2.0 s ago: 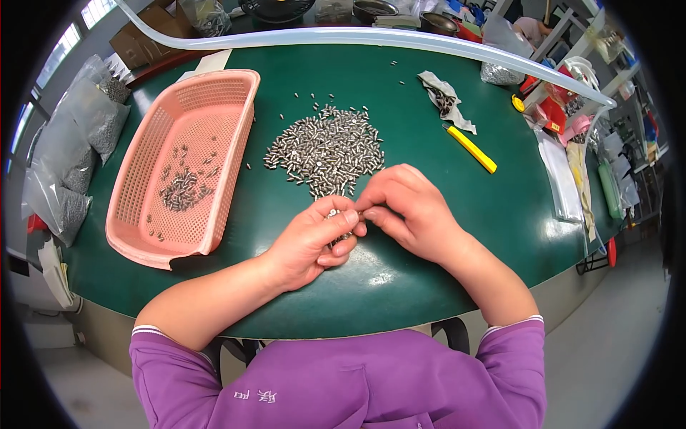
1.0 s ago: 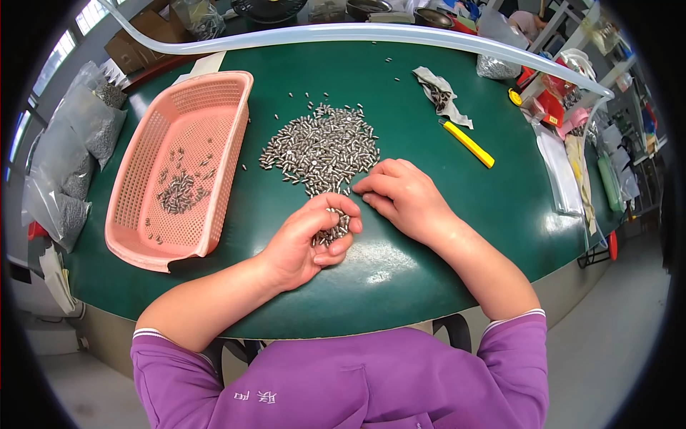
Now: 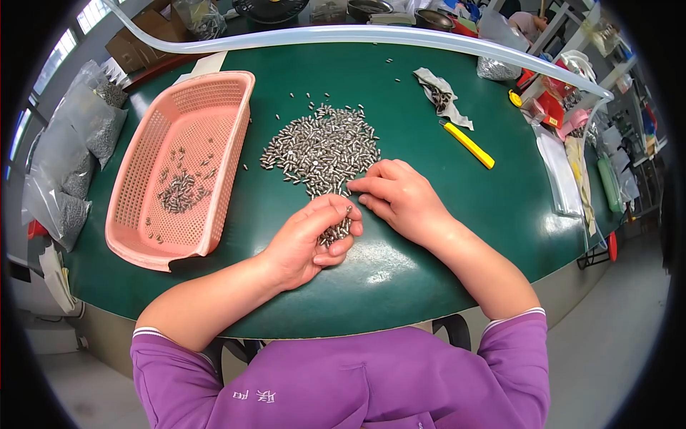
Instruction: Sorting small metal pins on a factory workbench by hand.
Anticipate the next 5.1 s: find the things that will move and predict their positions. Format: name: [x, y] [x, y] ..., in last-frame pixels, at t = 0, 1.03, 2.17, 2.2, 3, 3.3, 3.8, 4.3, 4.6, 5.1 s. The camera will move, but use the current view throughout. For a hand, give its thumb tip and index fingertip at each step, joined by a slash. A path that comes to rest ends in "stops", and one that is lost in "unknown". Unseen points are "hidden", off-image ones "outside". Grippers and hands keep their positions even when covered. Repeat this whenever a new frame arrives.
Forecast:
handful of small metal pins: [336, 231] [334, 234] [332, 229] [332, 229] [333, 229] [335, 228] [317, 222] [214, 197] [174, 187] [174, 187]
left hand: [344, 206]/[352, 212] [345, 207]/[350, 210] [343, 209]/[351, 208] [344, 210]/[352, 208] [337, 199]/[347, 211] [340, 199]/[347, 210] [324, 192]/[331, 197] [154, 148]/[159, 140] [164, 166]/[159, 158] [287, 205]/[260, 166]
right hand: [367, 201]/[357, 188] [366, 205]/[368, 197] [361, 218]/[362, 210] [361, 217]/[362, 209] [357, 212]/[353, 200] [362, 212]/[358, 201] [369, 185]/[368, 178] [365, 187]/[361, 179] [368, 181]/[364, 174] [367, 181]/[363, 175]

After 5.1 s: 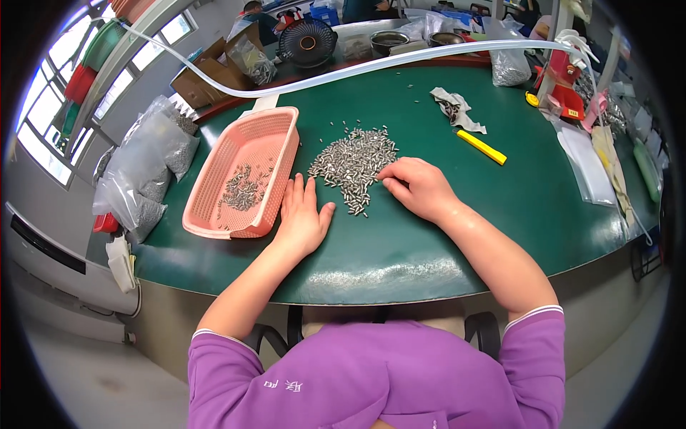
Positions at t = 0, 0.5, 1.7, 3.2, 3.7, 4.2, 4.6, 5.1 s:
left hand: [331, 206]/[310, 177] [354, 201]/[345, 167] [399, 241]/[408, 236] [378, 197]/[387, 196] [371, 189]/[382, 198] [370, 190]/[384, 194] [376, 193]/[382, 189] [374, 195]/[383, 193]
right hand: [389, 182]/[386, 178] [391, 179]/[388, 174] [378, 148]/[379, 141] [401, 182]/[400, 175] [406, 176]/[406, 168] [398, 175]/[401, 172] [380, 192]/[376, 185] [403, 170]/[400, 166]

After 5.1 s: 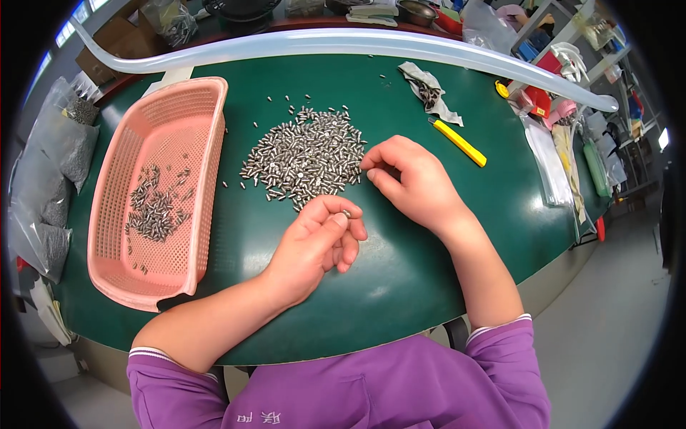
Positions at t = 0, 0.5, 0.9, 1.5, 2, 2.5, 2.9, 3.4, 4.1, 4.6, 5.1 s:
small bunch of metal pins: hidden hidden hidden hidden hidden hidden [337, 226] [330, 213] [340, 222] [337, 226] hidden
left hand: [343, 215]/[355, 211] [342, 215]/[354, 210] [347, 213]/[354, 210] [341, 212]/[354, 209] [345, 214]/[354, 207] [336, 205]/[351, 210] [331, 203]/[351, 210] [344, 208]/[351, 202] [334, 203]/[352, 205] [333, 206]/[352, 208] [339, 207]/[350, 210]
right hand: [374, 174]/[370, 167] [370, 189]/[368, 180] [360, 213]/[358, 202] [365, 185]/[363, 177] [362, 187]/[363, 180] [363, 182]/[357, 174] [364, 181]/[363, 174] [355, 209]/[352, 203] [371, 176]/[361, 158] [372, 178]/[362, 166] [365, 194]/[368, 189]

